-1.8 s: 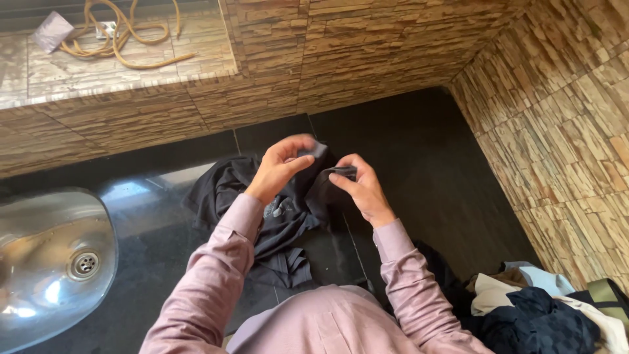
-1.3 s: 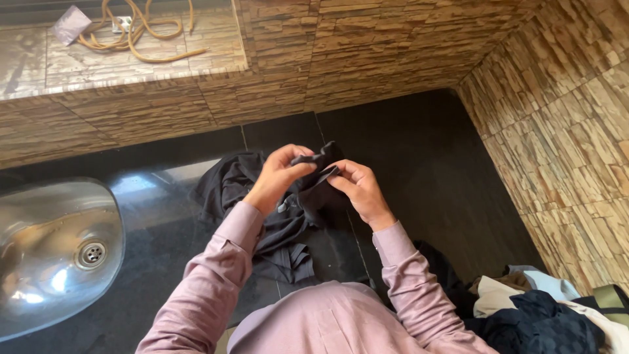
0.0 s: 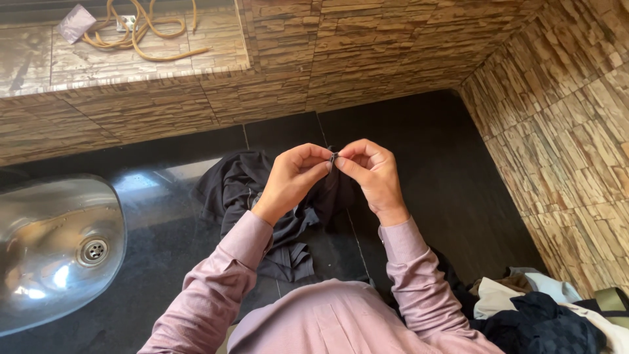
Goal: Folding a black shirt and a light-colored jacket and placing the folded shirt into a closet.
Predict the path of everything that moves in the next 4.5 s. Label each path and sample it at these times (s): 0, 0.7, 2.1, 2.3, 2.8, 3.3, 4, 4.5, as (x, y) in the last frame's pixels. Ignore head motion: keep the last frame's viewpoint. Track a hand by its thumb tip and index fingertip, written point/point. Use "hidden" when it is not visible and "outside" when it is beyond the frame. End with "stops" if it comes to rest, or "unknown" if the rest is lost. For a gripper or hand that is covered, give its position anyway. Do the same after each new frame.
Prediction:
black T-shirt: (297, 214) (261, 193) (278, 201) (275, 202) (277, 203) (304, 221) (273, 198) (276, 185)
left hand: (328, 166)/(330, 158) (339, 194)/(320, 187) (327, 193)/(328, 193) (343, 199)/(337, 189) (339, 211)/(339, 196) (324, 175)/(321, 164) (239, 133)/(239, 126) (203, 122)/(203, 116)
right hand: (339, 160)/(340, 155) (353, 148)/(353, 143) (394, 139)/(395, 131) (385, 141)/(385, 135) (373, 155)/(370, 152) (347, 184)/(338, 172) (334, 169)/(337, 154) (373, 157)/(374, 153)

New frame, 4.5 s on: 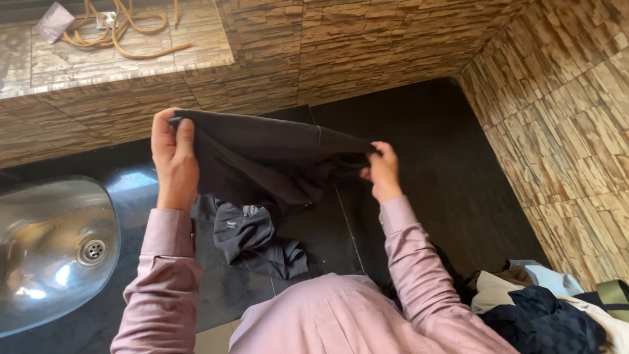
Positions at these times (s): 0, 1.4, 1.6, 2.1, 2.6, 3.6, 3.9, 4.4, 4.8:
black T-shirt: (267, 182) (284, 171) (286, 171) (283, 173) (284, 173) (280, 173) (279, 172) (280, 169) (282, 168)
left hand: (187, 121)/(186, 115) (185, 104)/(183, 100) (186, 103)/(185, 98) (189, 106)/(189, 102) (187, 105)/(187, 100) (187, 110)/(186, 104) (188, 106)/(186, 98) (179, 98)/(176, 91) (186, 96)/(185, 91)
right hand: (369, 150)/(370, 146) (410, 159)/(407, 148) (410, 155)/(409, 144) (381, 165)/(387, 155) (393, 166)/(400, 149) (398, 165)/(394, 149) (385, 169)/(386, 166) (400, 167)/(399, 160) (407, 174)/(399, 168)

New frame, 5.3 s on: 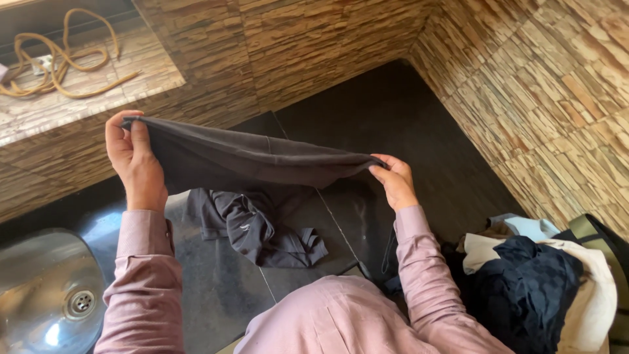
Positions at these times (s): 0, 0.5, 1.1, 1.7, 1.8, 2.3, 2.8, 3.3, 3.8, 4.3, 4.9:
black T-shirt: (260, 175) (274, 180) (312, 174) (350, 160) (350, 165) (361, 165) (372, 165) (368, 165) (363, 156) (359, 161) (365, 162)
left hand: (140, 120)/(138, 115) (166, 132)/(164, 126) (243, 90)/(235, 85) (315, 67)/(312, 67) (317, 76)/(316, 74) (328, 93)/(328, 78) (374, 153)/(378, 124) (380, 171)/(383, 140) (377, 171)/(379, 141) (357, 133)/(346, 123) (358, 135)/(361, 126)
right hand: (371, 169)/(370, 157) (392, 159)/(391, 152) (429, 179)/(428, 174) (455, 177)/(456, 176) (454, 177)/(456, 177) (451, 170)/(456, 166) (417, 149)/(422, 150) (419, 126)/(423, 128) (400, 120)/(406, 121) (365, 141)/(379, 116) (380, 127)/(387, 122)

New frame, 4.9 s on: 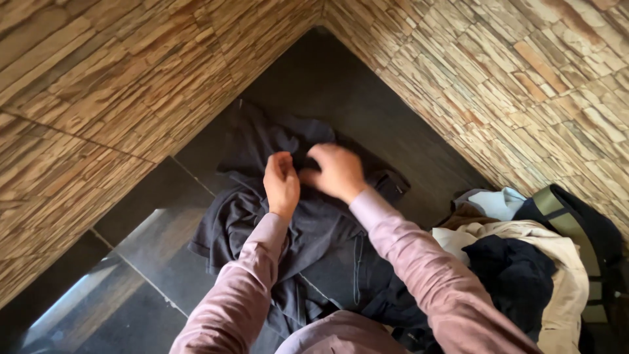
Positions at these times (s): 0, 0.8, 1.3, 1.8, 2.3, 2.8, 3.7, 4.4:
black T-shirt: (303, 205) (298, 201) (299, 199) (304, 198) (308, 196) (294, 200) (293, 223) (287, 237)
left hand: (286, 167)/(286, 154) (274, 178)/(276, 165) (276, 172)/(277, 161) (289, 178)/(289, 166) (294, 178)/(293, 167) (252, 201)/(250, 199) (267, 267)/(274, 242) (181, 276)/(177, 273)
right hand: (307, 163)/(314, 152) (308, 157)/(314, 158) (309, 147)/(319, 146) (320, 134)/(324, 135) (337, 124)/(342, 119) (307, 180)/(308, 175) (295, 265)/(290, 259) (267, 294)/(255, 295)

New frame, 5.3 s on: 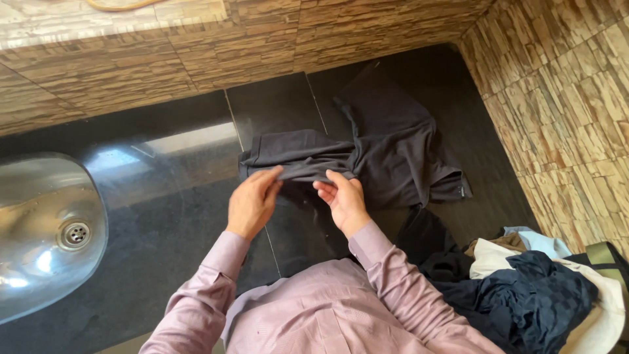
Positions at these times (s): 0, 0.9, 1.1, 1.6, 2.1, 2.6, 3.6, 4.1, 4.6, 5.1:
black T-shirt: (359, 157) (355, 154) (352, 156) (346, 164) (334, 169) (345, 168) (353, 171) (352, 174) (355, 170) (357, 171)
left hand: (280, 182)/(279, 170) (285, 190)/(281, 180) (268, 177)/(268, 173) (280, 235)/(280, 209) (250, 165)/(231, 159) (270, 178)/(270, 164) (303, 212)/(299, 208) (293, 204)/(291, 207) (280, 196)/(269, 179) (286, 182)/(280, 198)
right hand: (330, 172)/(328, 175) (315, 166)/(318, 170) (312, 171)/(314, 180) (290, 189)/(292, 181) (281, 223)/(275, 219) (289, 195)/(288, 185) (316, 182)/(316, 183) (303, 188)/(303, 189) (314, 186)/(315, 186) (327, 181)/(327, 182)

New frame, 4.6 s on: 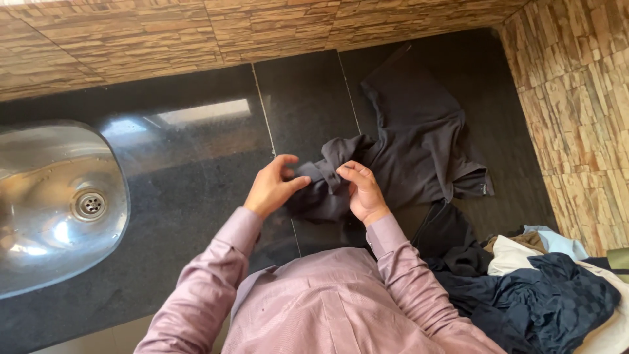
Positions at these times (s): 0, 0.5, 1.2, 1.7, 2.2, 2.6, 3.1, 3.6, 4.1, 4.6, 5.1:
black T-shirt: (385, 157) (387, 158) (409, 145) (401, 153) (370, 159) (369, 165) (377, 168) stops
left hand: (306, 180)/(294, 161) (313, 165)/(305, 181) (315, 145)/(323, 142) (317, 158)/(304, 124) (299, 203)/(292, 196) (285, 212)/(282, 206) (299, 222)/(307, 211) (325, 190)/(315, 183) (290, 175)/(293, 164) (296, 178)/(301, 161) (295, 190)/(309, 172)
right hand: (341, 171)/(342, 171) (355, 167)/(355, 167) (347, 154)/(348, 139) (324, 149)/(319, 130) (361, 131)/(359, 119) (374, 133)/(374, 121) (392, 141)/(391, 131) (390, 149)/(387, 140) (399, 139)/(397, 132) (392, 138)/(390, 130) (396, 134)/(395, 126)

